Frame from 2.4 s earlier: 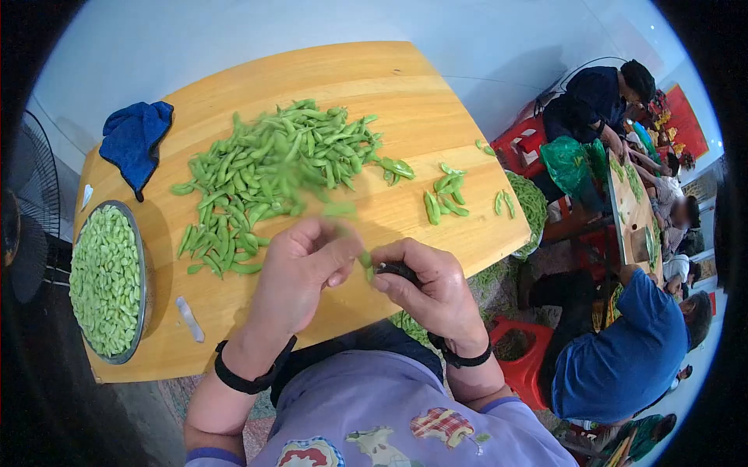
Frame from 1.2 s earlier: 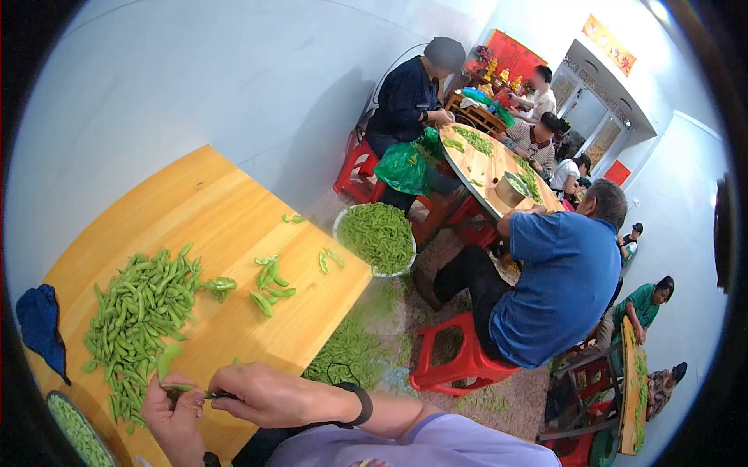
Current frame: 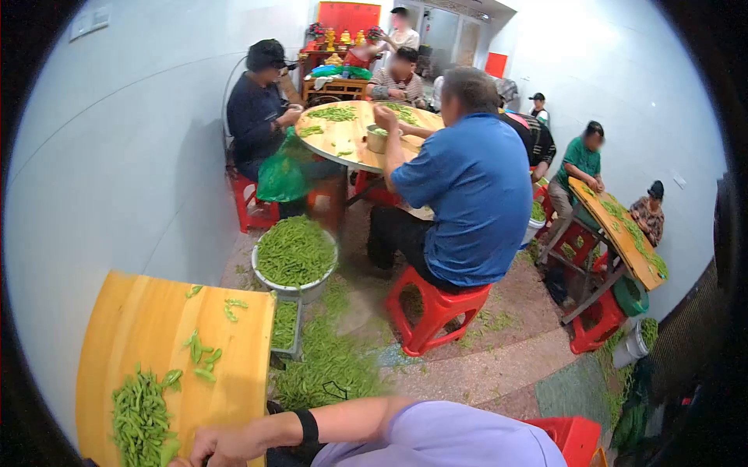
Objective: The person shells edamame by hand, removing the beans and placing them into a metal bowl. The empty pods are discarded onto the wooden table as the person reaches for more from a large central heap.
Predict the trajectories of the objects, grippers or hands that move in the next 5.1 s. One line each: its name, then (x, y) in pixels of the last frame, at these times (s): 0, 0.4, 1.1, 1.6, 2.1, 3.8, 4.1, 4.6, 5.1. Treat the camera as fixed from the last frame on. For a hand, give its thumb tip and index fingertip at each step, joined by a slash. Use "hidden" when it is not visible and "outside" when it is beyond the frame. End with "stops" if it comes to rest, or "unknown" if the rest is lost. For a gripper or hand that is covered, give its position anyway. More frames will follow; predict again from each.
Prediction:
small black shelling tool: hidden (197, 458) (199, 446) (201, 452) (201, 459) (203, 438) (192, 442) (192, 452) (193, 454)
green edamame pod: hidden hidden (182, 449) (199, 465) outside hidden hidden hidden hidden

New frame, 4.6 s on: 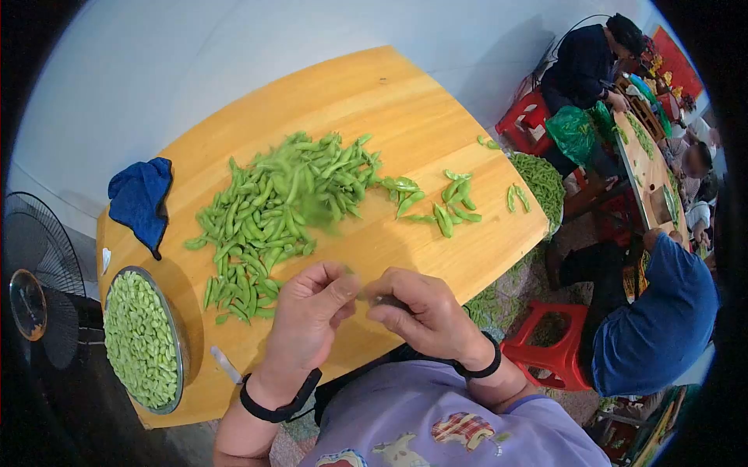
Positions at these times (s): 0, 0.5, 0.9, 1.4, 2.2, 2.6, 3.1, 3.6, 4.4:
small black shelling tool: (390, 302) (389, 306) (398, 310) (401, 320) (382, 307) (378, 312) (374, 318) (370, 323) (374, 327)
green edamame pod: (356, 287) (362, 287) (371, 321) (368, 316) hidden hidden hidden hidden hidden
green edamame pod: hidden hidden hidden hidden hidden (342, 301) (337, 307) (341, 320) (350, 319)
left hand: (352, 276)/(346, 277) (365, 284)/(359, 284) (361, 301)/(361, 301) (372, 330)/(372, 316) (263, 262)/(258, 259) (339, 311)/(338, 310) (339, 308)/(340, 317) (332, 301)/(334, 308) (342, 303)/(345, 312)
right hand: (372, 316)/(374, 297) (373, 317)/(375, 302) (385, 328)/(376, 328) (384, 333)/(379, 333) (369, 313)/(367, 264) (370, 311)/(346, 276) (358, 324)/(350, 303) (353, 342)/(342, 326) (358, 337)/(358, 323)

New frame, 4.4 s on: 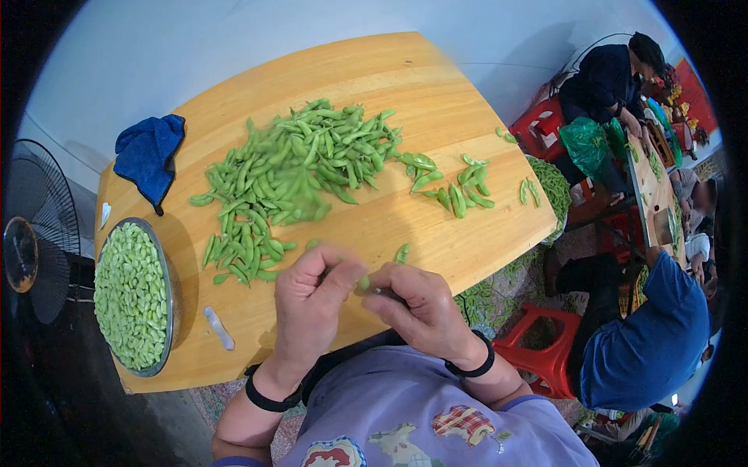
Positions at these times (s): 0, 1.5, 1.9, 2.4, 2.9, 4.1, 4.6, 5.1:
small black shelling tool: (387, 293) (468, 249) (448, 261) hidden hidden (413, 312) (416, 321) (422, 279)
green edamame pod: hidden hidden hidden (347, 256) (365, 274) (382, 310) (387, 335) (385, 277)
left hand: (358, 263)/(359, 275) (303, 215)/(289, 213) (288, 204)/(286, 214) (334, 260)/(321, 264) (357, 268)/(361, 267) (378, 287)/(372, 291) (374, 300)/(375, 308) (384, 278)/(377, 289)
right hand: (369, 303)/(370, 288) (450, 247)/(462, 210) (427, 265)/(430, 229) (384, 281)/(374, 229) (374, 297)/(389, 289) (394, 326)/(392, 312) (408, 333)/(400, 340) (400, 289)/(398, 291)

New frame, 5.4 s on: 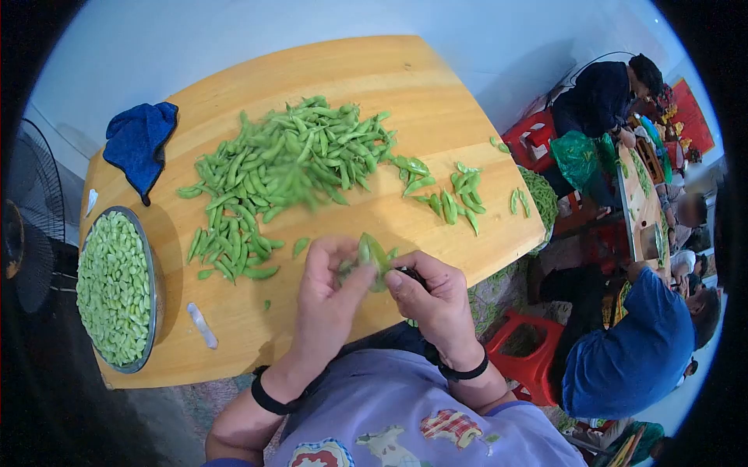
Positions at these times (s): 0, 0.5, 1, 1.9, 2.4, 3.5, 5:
small black shelling tool: (410, 276) (414, 274) (405, 264) (405, 271) (399, 272) (468, 219) (385, 292)
green edamame pod: (373, 257) (382, 284) (384, 284) (369, 298) (377, 301) (447, 205) hidden
left hand: (364, 262)/(359, 249) (371, 292)/(368, 273) (373, 291)/(379, 272) (360, 302)/(364, 284) (373, 315)/(367, 294) (261, 247)/(256, 238) (349, 291)/(355, 291)
right hand: (389, 280)/(386, 276) (397, 283)/(389, 265) (400, 269)/(394, 273) (385, 277)/(388, 282) (383, 281)/(389, 279) (455, 218)/(460, 194) (374, 305)/(367, 308)

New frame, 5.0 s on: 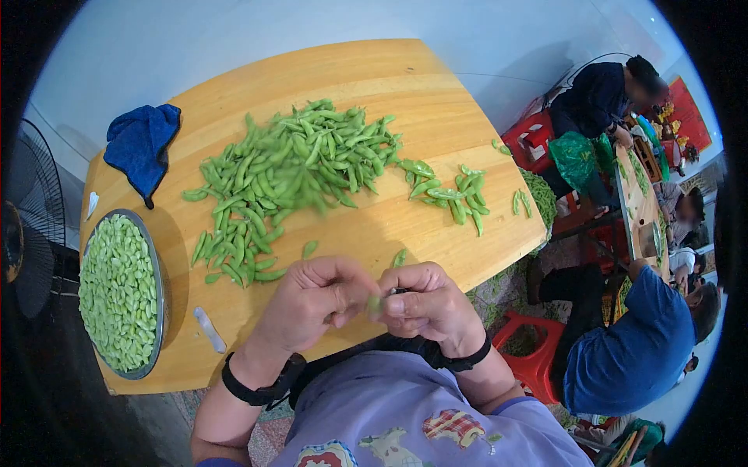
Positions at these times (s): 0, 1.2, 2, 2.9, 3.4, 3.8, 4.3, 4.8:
small black shelling tool: (401, 292) (387, 306) (347, 318) (450, 272) (488, 247) (382, 317) (390, 309) (398, 302)
green edamame pod: (375, 305) (373, 292) (345, 275) (436, 240) (440, 224) stops
green edamame pod: hidden hidden hidden hidden hidden hidden (328, 301) (361, 306)
left hand: (366, 291)/(372, 291) (346, 284)/(349, 282) (313, 335)/(318, 326) (68, 284)/(54, 258) (177, 315)/(165, 302) (238, 285)/(233, 274) (307, 311)/(310, 301) (349, 286)/(352, 284)
right hand: (391, 305)/(383, 308) (366, 311)/(370, 304) (330, 310)/(331, 304) (430, 265)/(434, 265) (471, 244)/(477, 224) (366, 322)/(357, 275) (346, 318)/(334, 279) (382, 318)/(369, 305)

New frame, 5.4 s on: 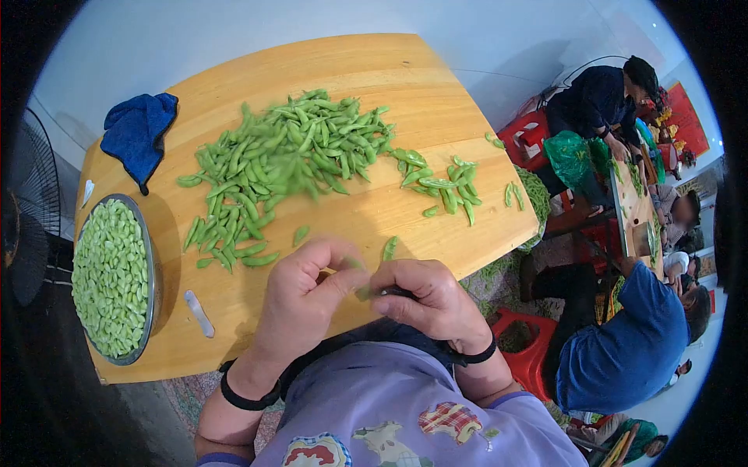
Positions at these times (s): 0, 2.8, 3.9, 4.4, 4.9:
small black shelling tool: (396, 292) (463, 253) (391, 278) (399, 279) (414, 284)
green edamame pod: hidden hidden (322, 267) (368, 262) (380, 278)
left hand: (357, 270)/(355, 268) (396, 268)/(399, 261) (317, 263)/(316, 248) (366, 252)/(364, 242) (377, 263)/(375, 251)
right hand: (376, 308)/(372, 292) (457, 259)/(452, 243) (380, 293)/(370, 282) (384, 294)/(374, 280) (395, 297)/(388, 294)

